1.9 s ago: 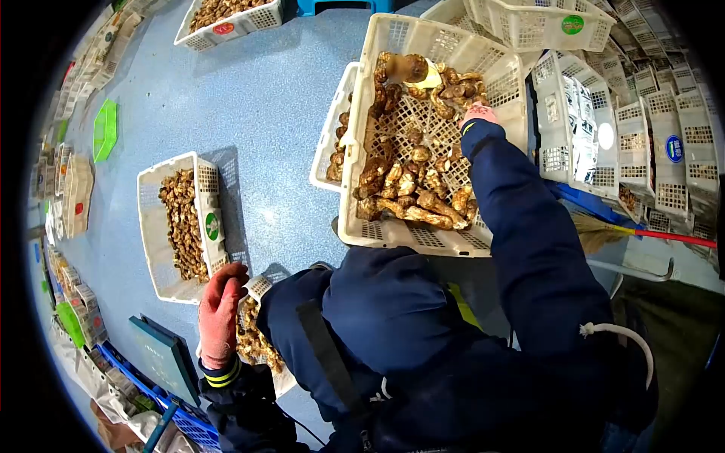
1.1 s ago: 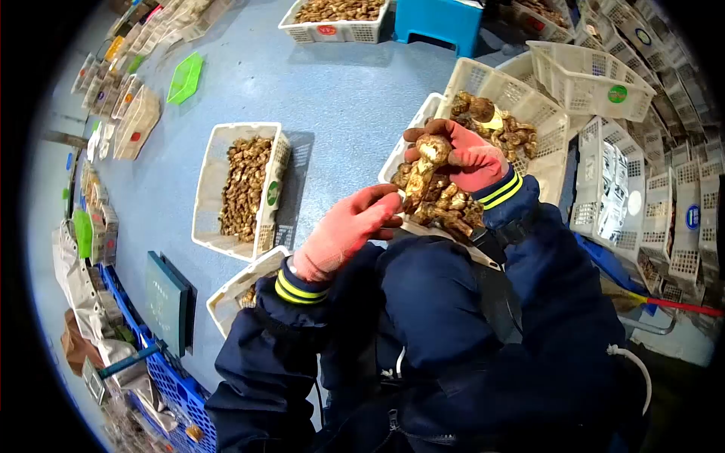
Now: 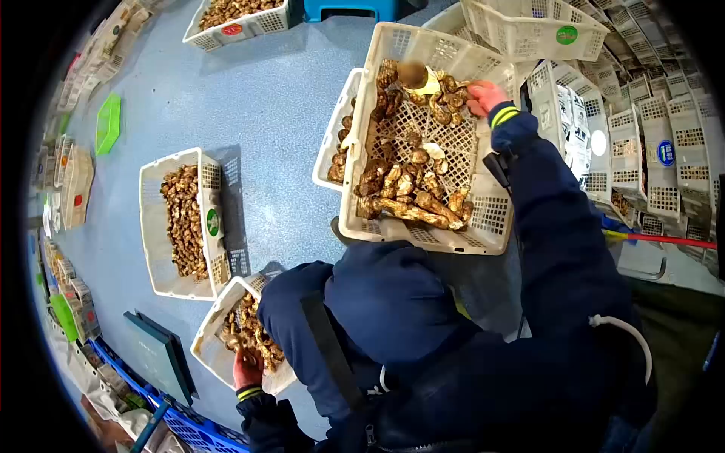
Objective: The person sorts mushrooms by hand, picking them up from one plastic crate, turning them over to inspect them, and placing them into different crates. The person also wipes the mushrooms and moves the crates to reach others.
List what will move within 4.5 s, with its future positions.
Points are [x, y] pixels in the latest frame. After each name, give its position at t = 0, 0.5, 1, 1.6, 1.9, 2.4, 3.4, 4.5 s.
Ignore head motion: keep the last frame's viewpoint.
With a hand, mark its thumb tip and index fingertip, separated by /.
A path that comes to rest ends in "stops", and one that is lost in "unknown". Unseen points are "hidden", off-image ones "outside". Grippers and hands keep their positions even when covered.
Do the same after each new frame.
mushroom with white patched cap: [441, 112] [437, 110] [318, 195] [252, 362] [240, 339] [212, 322] hidden hidden
pale-stemmed mushroom: hidden hidden [433, 126] [449, 114] [429, 121] [407, 135] [288, 187] [349, 135]
left hand: [245, 348]/[249, 343] [218, 272]/[226, 262] [319, 223]/[327, 210] [237, 349]/[245, 349] [228, 332]/[237, 329] [211, 336]/[217, 322] [227, 338]/[230, 328] [235, 326]/[231, 318]
right hand: [471, 89]/[460, 87] [446, 97]/[445, 84] [334, 198]/[300, 165] [439, 122]/[455, 109] [442, 125]/[440, 107] [427, 144]/[419, 118] [340, 206]/[307, 147] [401, 82]/[408, 55]

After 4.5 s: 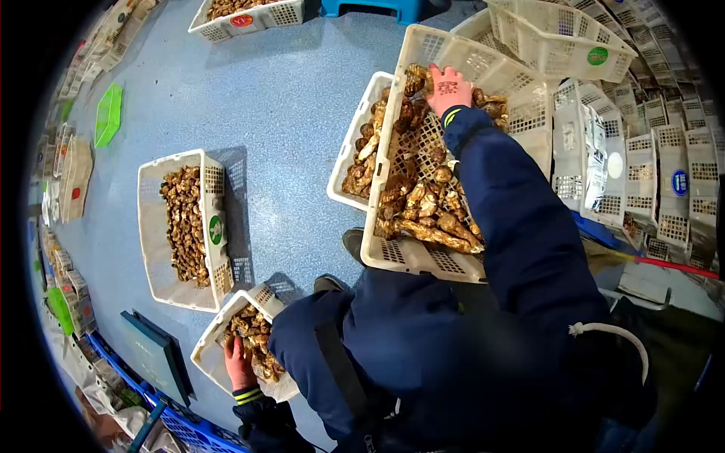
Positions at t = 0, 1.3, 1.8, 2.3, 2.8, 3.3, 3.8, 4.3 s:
large mushroom with wide brown cap: [434, 86] [459, 109] [313, 293] [206, 347] [209, 350] [457, 238] hidden hidden
curved mushroom with white-rimmed open cap: hidden hidden hidden hidden hidden [499, 109] [429, 131] [429, 131]
tan-capped mushroom: hidden hidden hidden hidden hidden hidden [473, 98] [404, 177]
left hand: [240, 343]/[235, 334] [232, 295]/[241, 281] [275, 397]/[307, 356] [214, 374]/[220, 352] [230, 373]/[233, 352] [402, 300]/[390, 267] [384, 269]/[379, 247] [409, 258]/[380, 229]
right hand: [428, 92]/[438, 63] [474, 92]/[479, 99] [352, 322]/[311, 325] [276, 390]/[246, 391] [384, 249]/[366, 229] [508, 107]/[506, 99] [481, 97]/[484, 87] [434, 151]/[405, 153]

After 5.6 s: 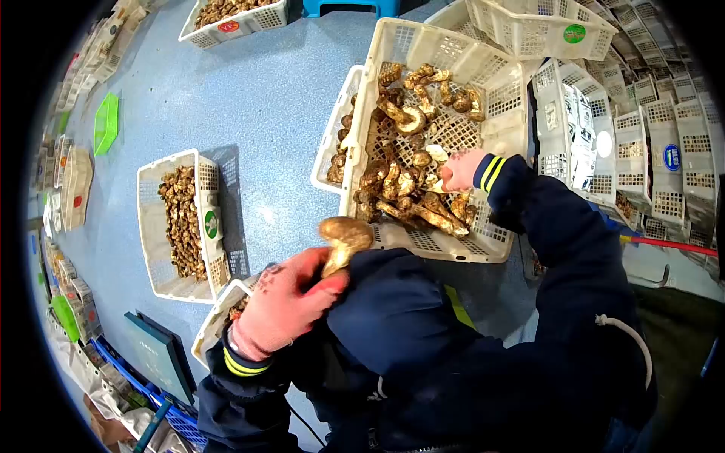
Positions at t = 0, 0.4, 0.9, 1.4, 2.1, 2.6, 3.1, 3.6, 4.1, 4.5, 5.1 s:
tan-capped mushroom: [343, 241] [403, 174] hidden hidden hidden hidden hidden hidden hidden hidden hidden
small brown mushroom: [423, 95] [421, 94] [383, 151] [392, 139] hidden hidden hidden hidden hidden hidden hidden
round-capped mushroom with pale stem: [420, 75] [420, 75] [420, 75] [412, 78] [339, 171] [322, 199] hidden hidden hidden hidden hidden
stubby closed-cap mushroom: [439, 76] [439, 76] [439, 76] [439, 76] [439, 76] [439, 76] [423, 65] [343, 177] [255, 200] [251, 235] [208, 348]
slender small mushroom: hidden hidden [444, 91] [444, 91] [444, 91] [444, 91] [444, 91] [444, 91] [434, 91] [437, 88] [419, 151]
left hand: [337, 278]/[333, 263] [328, 250]/[327, 236] [341, 241]/[330, 208] [313, 227]/[322, 214] [343, 196]/[355, 189] [326, 221]/[326, 217] [350, 212]/[346, 199] [346, 196]/[356, 191] [264, 208]/[278, 203] [267, 241]/[275, 226] [221, 349]/[213, 333]
right hand: [444, 177]/[450, 169] [419, 100]/[430, 91] [394, 159]/[389, 140] [420, 69]/[423, 58] [374, 159]/[358, 129] [457, 64]/[454, 58] [425, 72]/[420, 60] [360, 173]/[332, 142] [429, 90]/[438, 73] [441, 85]/[438, 67] [431, 125]/[407, 114]

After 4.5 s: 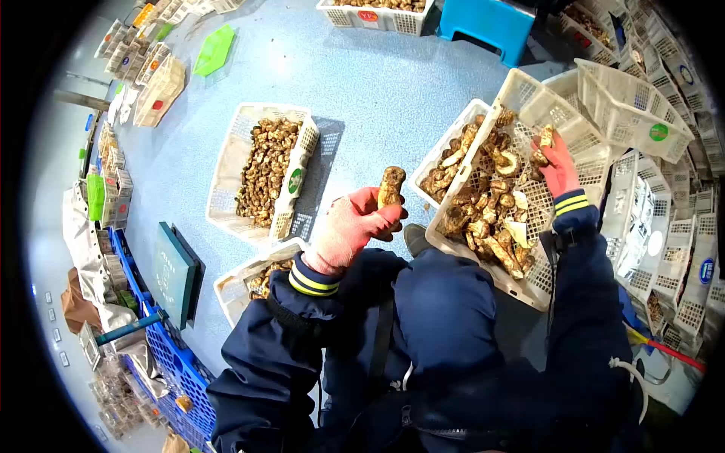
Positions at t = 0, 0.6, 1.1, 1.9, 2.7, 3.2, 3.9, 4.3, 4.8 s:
curved mushroom with white-rimmed open cap: [503, 161] [503, 161] [503, 161] [503, 161] [503, 161] [494, 151] [500, 244] stops
stubby closed-cap mushroom: [391, 193] [259, 283] [258, 296] hidden hidden hidden hidden hidden hidden
slender small mushroom: [544, 145] [532, 186] [534, 197] hidden hidden hidden hidden hidden hidden
long brown mushroom: [566, 169] [566, 169] [566, 169] [566, 169] [461, 179] [272, 285] hidden hidden hidden
dark round-capped mushroom: [571, 158] [571, 158] [571, 158] [571, 158] [571, 158] [571, 158] [540, 164] [537, 158] [570, 225]
left hand: [395, 205]/[399, 198] [271, 288]/[269, 271] [262, 291]/[263, 284] [364, 222]/[369, 209] [425, 196]/[419, 171] [260, 268]/[267, 263] [289, 280]/[286, 256] [289, 269]/[288, 255] [315, 234]/[321, 213]
right hand: [547, 144]/[547, 128] [544, 171]/[529, 157] [540, 188]/[526, 175] [519, 177]/[522, 167] [466, 174]/[456, 140] [497, 159]/[501, 139] [540, 164]/[547, 152] [535, 165]/[539, 158] [521, 175]/[503, 146]

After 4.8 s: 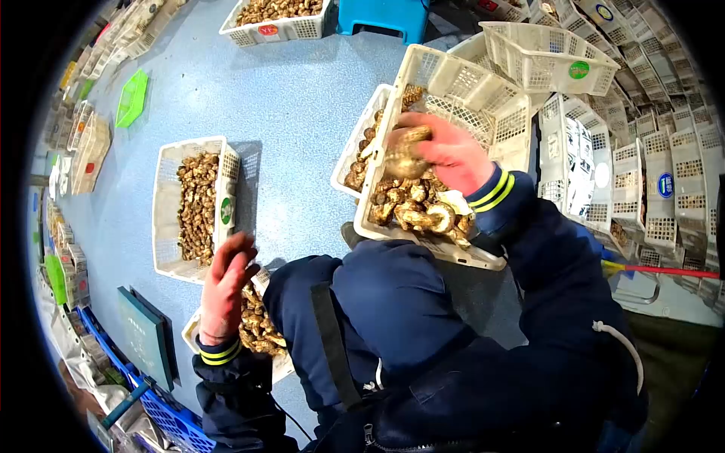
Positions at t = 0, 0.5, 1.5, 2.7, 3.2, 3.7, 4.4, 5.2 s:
dark round-capped mushroom: [406, 153] [231, 300] hidden hidden hidden hidden hidden hidden
scaly golden mushroom: [412, 95] [413, 92] [307, 206] [245, 327] [237, 323] [290, 235] hidden hidden
short dark brown mushroom: hidden hidden hidden hidden [427, 140] [439, 143] [510, 179] [489, 190]
left hand: [239, 255]/[242, 234] [221, 292]/[227, 284] [315, 227]/[308, 206] [243, 318]/[249, 316] [238, 313]/[243, 312] [296, 276]/[295, 238] [368, 302]/[369, 261] [230, 298]/[248, 265]
right hand: [421, 140]/[399, 118] [418, 83]/[417, 79] [301, 197]/[292, 182] [426, 112]/[426, 102] [429, 141]/[437, 130] [436, 149]/[445, 128] [514, 176]/[506, 169] [515, 211]/[507, 211]

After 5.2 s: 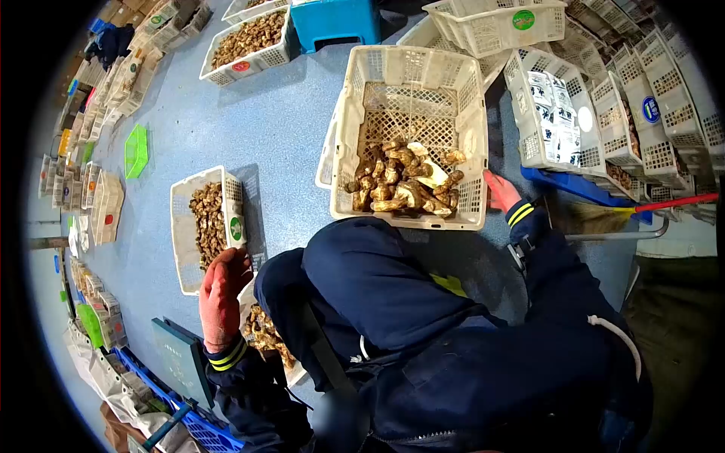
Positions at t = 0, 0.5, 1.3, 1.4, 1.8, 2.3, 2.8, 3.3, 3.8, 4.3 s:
cream perforated plastic crate: [410, 136] [385, 120] [275, 176] [276, 176] [277, 181] [283, 184] [282, 167] stops
white crate full of large mushrooms: [326, 153] [326, 153] [326, 153] [326, 153] [326, 153] [389, 140] [415, 155] [378, 133] [298, 144] [265, 177]
left hand: [217, 268]/[232, 247] [216, 274]/[228, 256] [246, 263]/[253, 256] [246, 262]/[253, 256] [265, 259]/[271, 254] [306, 260]/[301, 260] [338, 160]/[338, 161] [360, 142]/[359, 143] [205, 185]/[220, 178] [203, 255]/[211, 248]
right hand: [485, 170]/[481, 174] [458, 142]/[454, 138] [329, 199]/[321, 191] [334, 189]/[330, 187] [502, 179]/[498, 179] [486, 173]/[492, 172] [503, 179]/[508, 184] [504, 174]/[503, 175] [410, 112]/[404, 109] [334, 119]/[340, 109]

